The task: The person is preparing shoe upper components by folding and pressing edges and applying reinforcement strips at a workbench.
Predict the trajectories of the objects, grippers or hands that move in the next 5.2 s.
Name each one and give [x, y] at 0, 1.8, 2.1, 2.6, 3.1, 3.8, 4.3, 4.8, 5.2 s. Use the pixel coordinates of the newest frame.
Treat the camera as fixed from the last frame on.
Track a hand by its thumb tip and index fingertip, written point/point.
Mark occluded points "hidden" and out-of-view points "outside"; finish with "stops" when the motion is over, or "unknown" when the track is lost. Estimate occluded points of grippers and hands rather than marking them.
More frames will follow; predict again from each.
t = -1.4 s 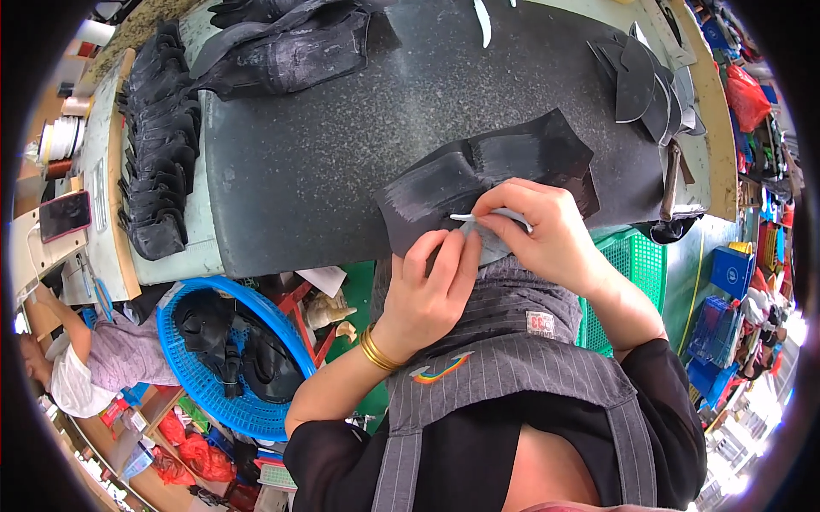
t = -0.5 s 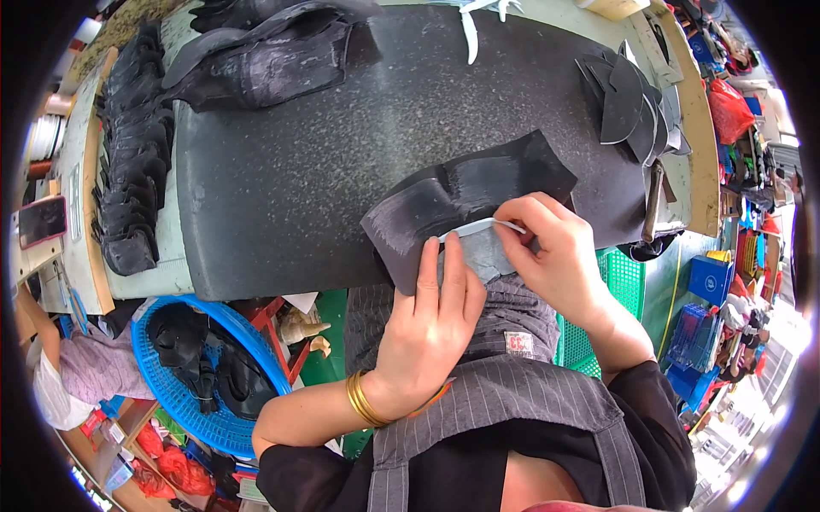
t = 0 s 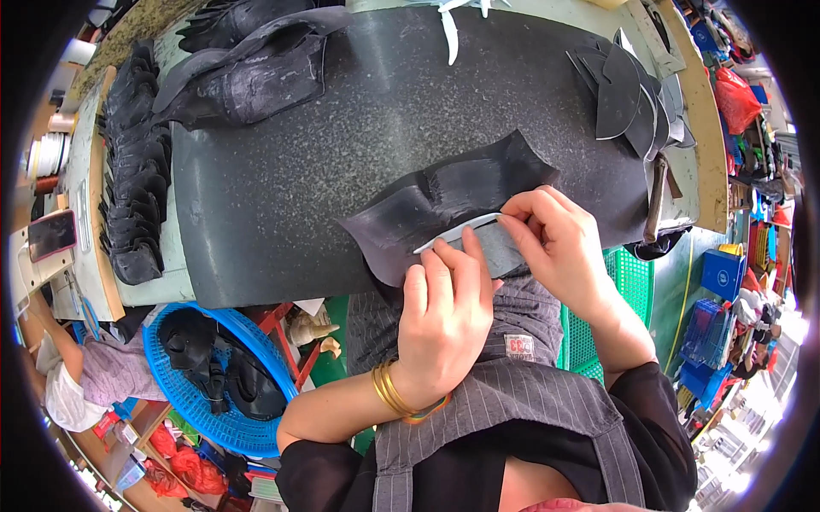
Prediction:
black leather shoe upper: [451, 207] [456, 244] [453, 242] [457, 235] [452, 246] [449, 249] [484, 232] [451, 247] [463, 245]
left hand: [493, 278]/[462, 236] [424, 259]/[435, 232] [424, 270]/[434, 239] [436, 285]/[450, 263] [503, 273]/[476, 260] [518, 250]/[493, 232] [485, 221]/[484, 210] [499, 269]/[505, 246] [507, 269]/[509, 250]
right hand: [503, 222]/[511, 213] [492, 269]/[477, 236] [495, 277]/[478, 247] [495, 286]/[476, 263] [563, 231]/[569, 219] [551, 190]/[546, 216] [504, 270]/[508, 247] [514, 217]/[526, 220] [518, 212]/[526, 206]

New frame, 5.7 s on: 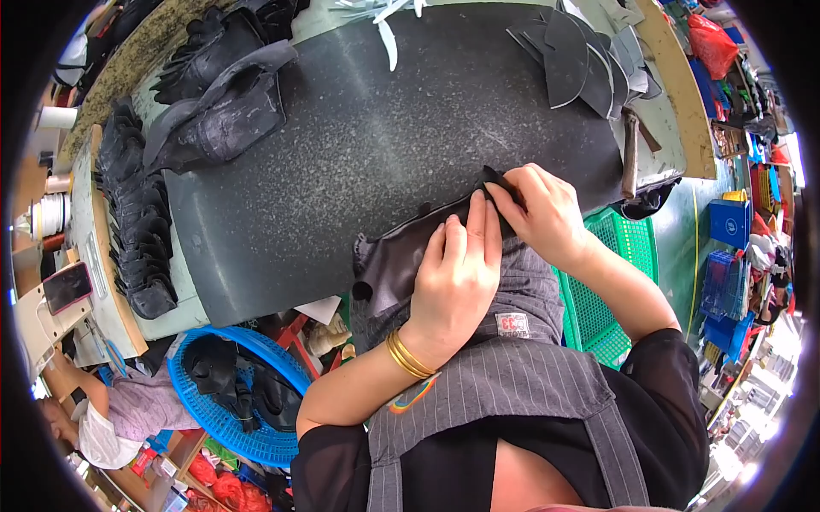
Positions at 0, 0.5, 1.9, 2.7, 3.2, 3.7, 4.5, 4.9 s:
black leather shoe upper: [433, 233] [426, 235] [406, 234] [423, 234] [427, 226] [422, 228] [411, 247] [425, 235]
left hand: [475, 244]/[483, 207] [442, 265]/[450, 228] [374, 251]/[374, 249] [322, 204]/[343, 233] [367, 228]/[349, 231] [348, 231]/[332, 217] [395, 298]/[382, 259] [425, 261]/[424, 246]
right hand: [487, 192]/[504, 188] [493, 259]/[473, 230] [401, 294]/[396, 244] [409, 274]/[403, 259] [401, 275]/[397, 259] [403, 277]/[380, 241] [453, 264]/[439, 245] [455, 261]/[444, 240]

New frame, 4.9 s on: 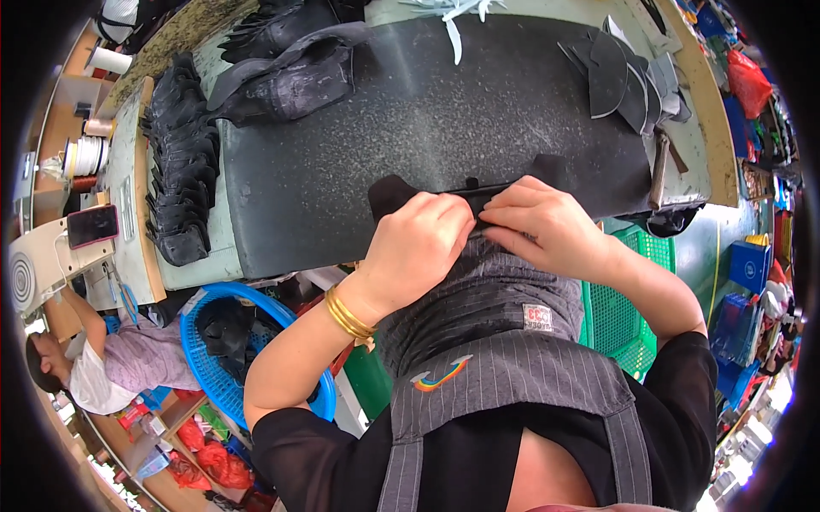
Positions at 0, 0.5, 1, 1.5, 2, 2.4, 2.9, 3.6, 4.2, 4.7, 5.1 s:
black leather shoe upper: [474, 205] [473, 210] [466, 214] [468, 207] [477, 213] [470, 210] [367, 161] [210, 212] stops
black leather shoe upper: [288, 87] [288, 87] [288, 87] [288, 87] [288, 87] [288, 87] [288, 87] [325, 147] [451, 146] [429, 147] [429, 147]
gray half-moon reinforcement piece: hidden hidden hidden hidden hidden [605, 71] [605, 71] [605, 71] [605, 71] [611, 73] [551, 239]
stack of black leather uppers: hidden hidden hidden hidden hidden hidden [268, 57] [272, 73] [271, 55] stops
left hand: [467, 234]/[468, 220] [459, 252]/[468, 236] [460, 249]/[470, 231] [448, 239]/[460, 218] [471, 262]/[482, 240] [476, 250]/[487, 227] [352, 222]/[357, 202] [304, 164]/[309, 129] [501, 207]/[492, 151] [586, 66]/[591, 55] [506, 249]/[505, 228]
right hand: [495, 238]/[487, 218] [512, 248]/[489, 229] [506, 257]/[497, 246] [502, 250]/[483, 221] [513, 251]/[494, 224] [538, 250]/[516, 214] [563, 181]/[566, 160] [310, 66]/[309, 47] [617, 114]/[622, 98] [609, 110]/[624, 98] [560, 233]/[555, 211]

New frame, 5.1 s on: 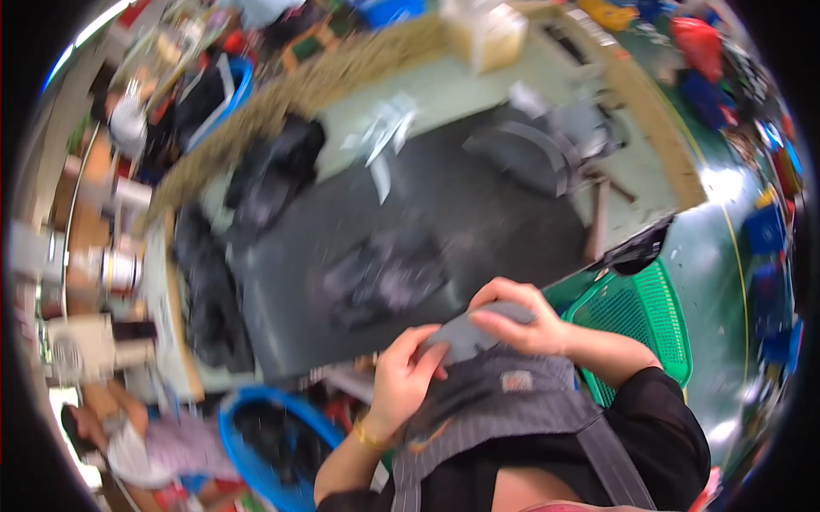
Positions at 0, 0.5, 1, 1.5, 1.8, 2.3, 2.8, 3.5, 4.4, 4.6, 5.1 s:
black leather shoe upper: [384, 275] [384, 275] [384, 275] [379, 279] [386, 286] [401, 289] [412, 289] [416, 288] [409, 293] [420, 293] [429, 299]
gray half-moon reinforcement piece: [471, 333] [385, 299] [394, 299] [393, 292] [386, 275] [410, 311] [416, 315] [409, 314] [417, 314] [431, 325] [435, 331]
thin pale blue strip: [381, 177] [381, 177] [381, 177] [381, 177] [381, 177] [381, 177] [381, 177] [381, 177] [407, 195] [407, 319] [414, 319]
left hand: [439, 348]/[438, 331] [356, 312]/[348, 304] [364, 316]/[361, 305] [382, 327]/[373, 292] [377, 311]/[374, 282] [398, 339]/[398, 308] [414, 343]/[417, 314] [412, 342]/[415, 319] [400, 348]/[398, 321] [420, 350]/[417, 330] [420, 356]/[420, 335]
right hand: [470, 329]/[466, 311] [390, 290]/[402, 277] [395, 291]/[406, 275] [391, 285]/[400, 274] [406, 309]/[389, 282] [439, 331]/[424, 317] [470, 322]/[448, 314] [473, 325]/[442, 310] [407, 216]/[406, 203] [419, 314]/[408, 303] [423, 320]/[421, 311]

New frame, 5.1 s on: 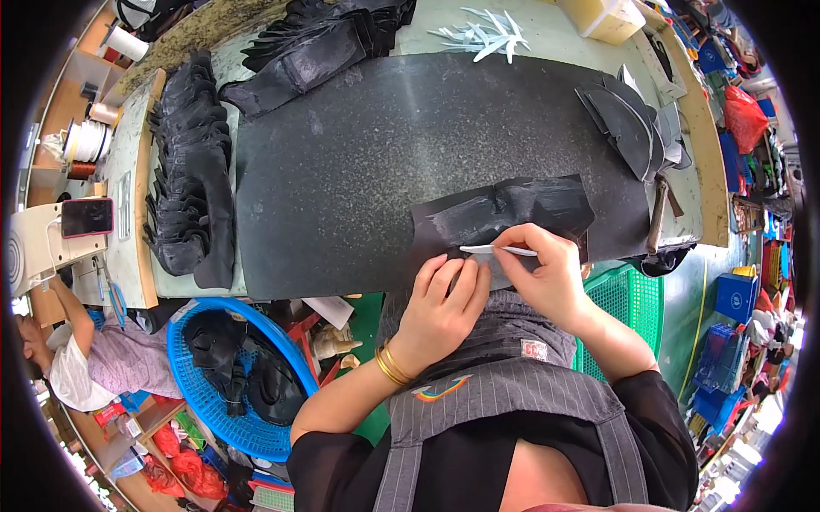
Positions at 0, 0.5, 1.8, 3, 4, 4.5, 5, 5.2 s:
black leather shoe upper: [500, 230] [504, 230] [501, 221] [496, 245] [494, 245] [491, 246] [491, 254] [499, 252]
gray half-moon reinforcement piece: [500, 269] [506, 265] [520, 260] hidden hidden hidden hidden hidden
thin pale blue strip: [497, 250] [507, 242] [500, 232] hidden hidden hidden hidden hidden
left hand: [471, 295]/[482, 269] [474, 296]/[483, 270] [512, 288]/[505, 239] [469, 267]/[478, 239] [482, 282]/[493, 263] [515, 292]/[501, 277] [523, 282]/[523, 263] [524, 279]/[529, 255]
right hand: [499, 253]/[500, 241] [527, 249]/[529, 240] [522, 227]/[522, 181] [527, 278]/[510, 248] [521, 287]/[508, 264] [555, 267]/[557, 244] [545, 236]/[550, 238] [546, 225]/[551, 221]

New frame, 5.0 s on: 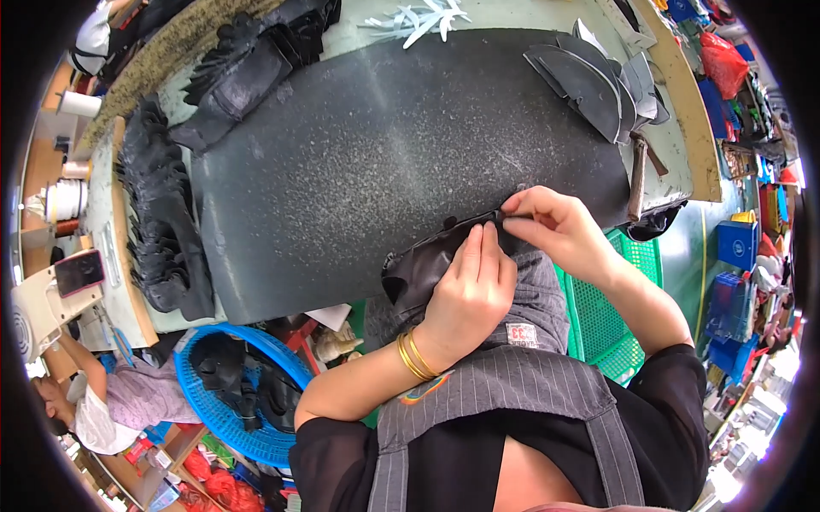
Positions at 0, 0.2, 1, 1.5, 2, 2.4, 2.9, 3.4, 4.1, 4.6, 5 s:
black leather shoe upper: [451, 248] [461, 244] [446, 246] [447, 244] [447, 236] [436, 234] [436, 229] [448, 240] [441, 235] [448, 238] [453, 240]
left hand: [491, 272]/[488, 253] [491, 269]/[492, 243] [485, 256]/[499, 210] [460, 294]/[474, 264] [382, 265]/[372, 262] [382, 252]/[375, 232] [424, 273]/[408, 240] [386, 237]/[375, 259] [393, 232]/[378, 233] [382, 232]/[373, 221] [359, 224]/[343, 202]
right hand: [505, 222]/[513, 223] [508, 209]/[514, 202] [526, 193]/[535, 180] [490, 303]/[469, 236] [425, 306]/[417, 244] [420, 234]/[438, 233] [427, 231]/[440, 233] [422, 272]/[420, 252] [417, 278]/[416, 260] [429, 276]/[411, 245] [411, 276]/[385, 229]

